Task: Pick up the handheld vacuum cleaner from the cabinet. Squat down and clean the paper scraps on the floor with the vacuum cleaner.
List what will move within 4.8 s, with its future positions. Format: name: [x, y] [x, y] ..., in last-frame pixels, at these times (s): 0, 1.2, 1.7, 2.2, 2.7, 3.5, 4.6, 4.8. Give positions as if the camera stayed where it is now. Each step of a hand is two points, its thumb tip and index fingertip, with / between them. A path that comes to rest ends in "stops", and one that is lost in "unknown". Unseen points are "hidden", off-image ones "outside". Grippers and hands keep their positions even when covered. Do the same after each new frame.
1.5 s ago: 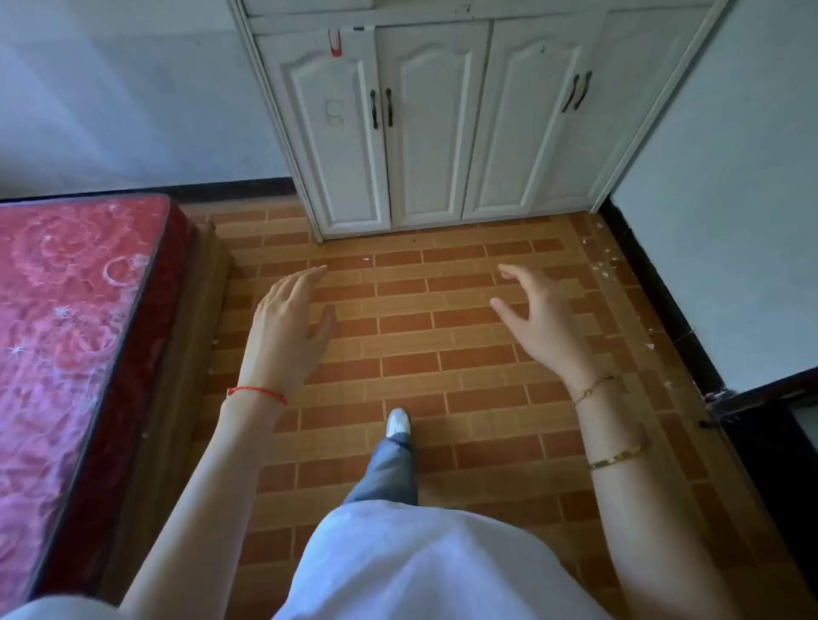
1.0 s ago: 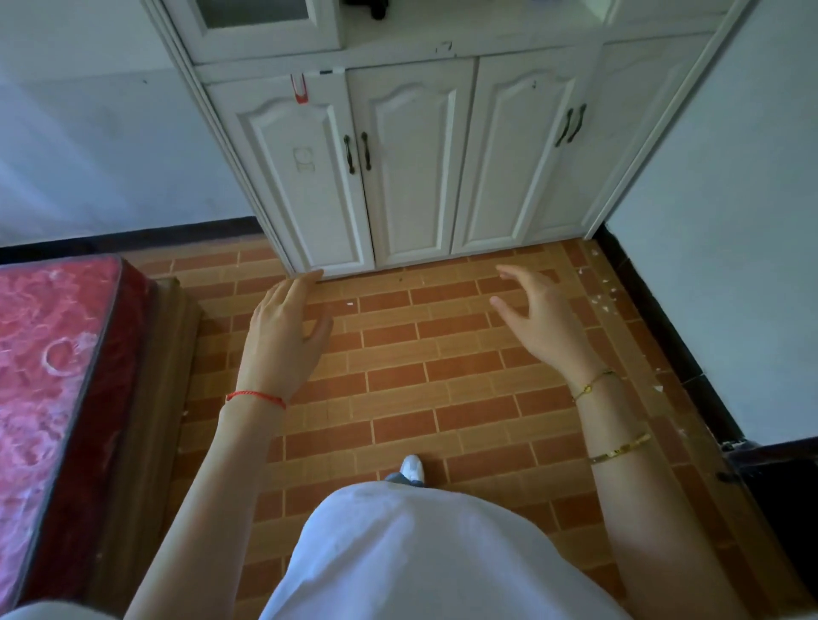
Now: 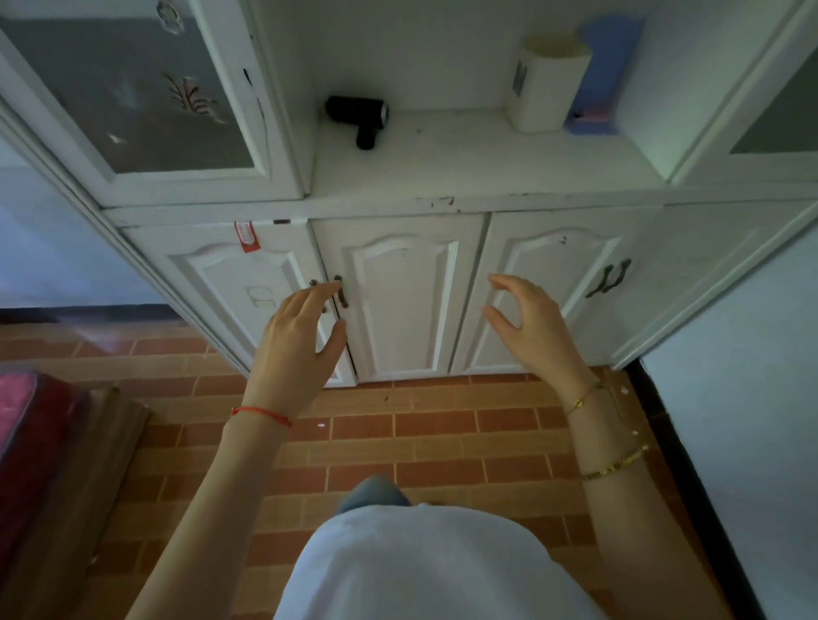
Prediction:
black handheld vacuum cleaner: [362, 115] [362, 115] [364, 116] [365, 117] [398, 123] [460, 143] [712, 304] [754, 328]
left hand: [338, 322]/[335, 285] [342, 136]/[339, 115] [340, 131]/[335, 110] [344, 126]/[339, 107] [359, 90]/[364, 102] [421, 108]/[430, 117] [680, 250]/[681, 261] [722, 272]/[721, 286]
right hand: [485, 308]/[490, 278] [407, 127]/[414, 121] [360, 116]/[377, 134] [367, 116]/[381, 120] [404, 121]/[412, 131] [457, 147]/[451, 149] [693, 309]/[686, 307] [739, 330]/[726, 328]

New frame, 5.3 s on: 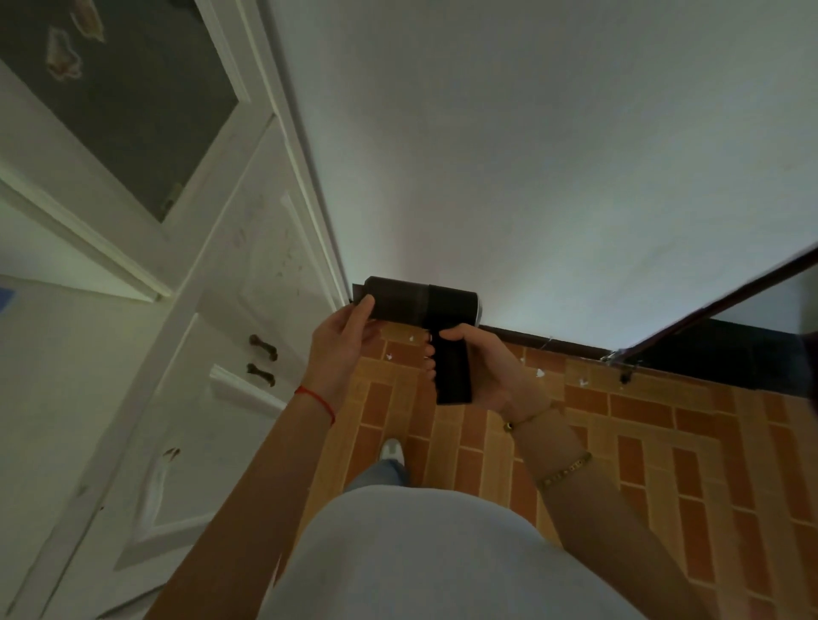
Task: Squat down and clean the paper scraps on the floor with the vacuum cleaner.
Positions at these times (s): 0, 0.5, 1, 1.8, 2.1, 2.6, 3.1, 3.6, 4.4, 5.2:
black handheld vacuum cleaner: [431, 308] [429, 266] [418, 313] [415, 344] [414, 340] [410, 340] [412, 350] [402, 353] [392, 340] [382, 323]
left hand: [368, 300]/[382, 303] [382, 259]/[390, 260] [389, 310]/[394, 310] [393, 343]/[394, 341] [390, 339]/[393, 337] [387, 340]/[389, 337] [377, 363]/[372, 354] [376, 370]/[369, 360] stops
right hand: [433, 339]/[422, 341] [430, 286]/[417, 288] [416, 325]/[415, 328] [414, 354]/[413, 356] [412, 351]/[410, 352] [410, 351]/[407, 352] [410, 360]/[410, 355] [397, 359]/[401, 358] [387, 346]/[393, 342] [376, 330]/[383, 323]

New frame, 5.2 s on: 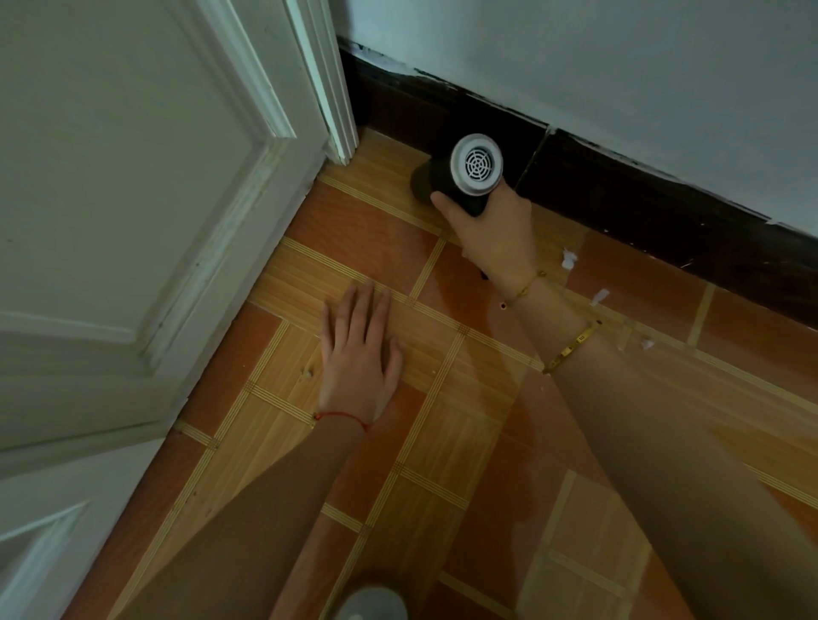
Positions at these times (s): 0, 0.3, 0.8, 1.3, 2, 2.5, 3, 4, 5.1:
black handheld vacuum cleaner: [459, 176] [476, 211] [468, 237] [377, 272] [311, 266] [334, 192] [355, 178] [430, 192] [456, 167]
left hand: [393, 336]/[382, 292] [393, 336]/[382, 292] [393, 336]/[383, 294] [307, 373]/[267, 333] [309, 376]/[265, 340] [307, 373]/[262, 337] [307, 372]/[264, 338] [397, 315]/[364, 272] [395, 313]/[364, 270]
right hand: [432, 194]/[460, 181] [452, 231]/[484, 204] [447, 260]/[477, 229] [361, 301]/[378, 269] [297, 296]/[316, 249] [313, 222]/[346, 190] [331, 204]/[367, 167] [408, 214]/[444, 179] [434, 182]/[474, 146]

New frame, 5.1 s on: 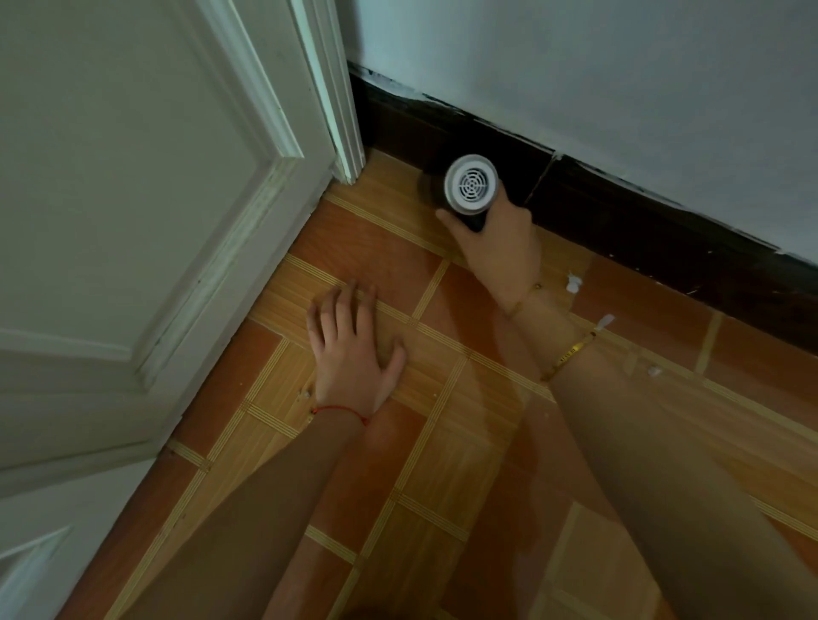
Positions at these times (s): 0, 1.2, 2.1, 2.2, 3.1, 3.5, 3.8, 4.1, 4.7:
black handheld vacuum cleaner: [461, 190] [568, 294] [538, 339] [555, 339] [613, 324] [670, 342] [657, 367] [640, 410] [701, 458]
left hand: [397, 334]/[367, 290] [406, 341]/[385, 297] [474, 361]/[458, 315] [474, 363]/[457, 316] [473, 363]/[458, 318] [474, 364]/[458, 318] [474, 364]/[458, 318] [485, 378]/[481, 334] [530, 399]/[533, 357]
right hand: [439, 205]/[480, 170] [546, 315]/[581, 279] [523, 362]/[549, 326] [537, 360]/[563, 328] [595, 344]/[613, 326] [644, 355]/[655, 367] [634, 385]/[654, 373] [621, 432]/[630, 412] [676, 480]/[691, 445]

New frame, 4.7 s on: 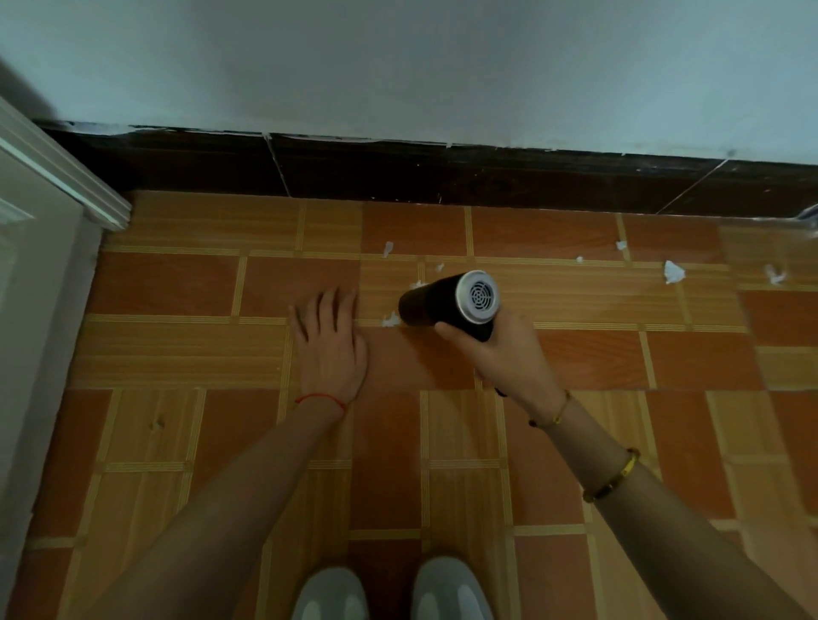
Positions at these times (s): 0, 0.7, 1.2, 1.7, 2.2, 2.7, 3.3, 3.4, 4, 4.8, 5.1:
black handheld vacuum cleaner: [454, 302] [466, 299] [481, 273] [431, 243] [410, 227] [459, 214] [445, 213] [432, 209] [461, 216] [505, 314] [582, 301]
left hand: [354, 329]/[347, 296] [355, 329]/[347, 295] [355, 329]/[347, 295] [354, 329]/[346, 294] [354, 329]/[346, 294] [355, 328]/[347, 294] [355, 329]/[346, 295] [355, 329]/[345, 294] [355, 327]/[346, 295] [388, 334]/[382, 303] [463, 318]/[460, 289]
right hand: [439, 324]/[452, 298] [449, 316]/[472, 296] [459, 288]/[482, 280] [416, 264]/[436, 242] [394, 248]/[418, 222] [437, 229]/[469, 207] [422, 228]/[454, 206] [413, 225]/[441, 205] [440, 232]/[473, 209] [488, 331]/[513, 302] [560, 314]/[589, 293]

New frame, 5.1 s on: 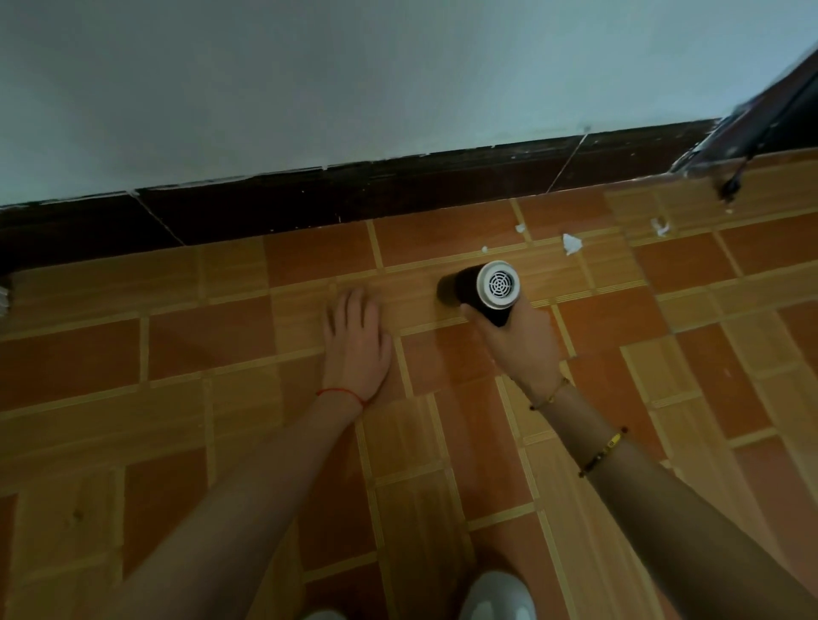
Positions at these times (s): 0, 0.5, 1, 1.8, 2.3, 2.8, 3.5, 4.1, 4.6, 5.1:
black handheld vacuum cleaner: [482, 289] [527, 240] [565, 235] [563, 244] [608, 281] [613, 243] [605, 259] [598, 252] [589, 261] [582, 264]
left hand: [380, 328]/[374, 300] [427, 311]/[417, 282] [426, 311]/[415, 279] [427, 311]/[416, 282] [477, 311]/[466, 278] stops
right hand: [463, 306]/[489, 280] [506, 248]/[526, 250] [541, 242]/[561, 249] [543, 254]/[563, 259] [586, 288]/[609, 290] [592, 248]/[609, 259] [592, 267]/[601, 279] [582, 260]/[602, 264] [574, 272]/[590, 277] [568, 278]/[587, 275]

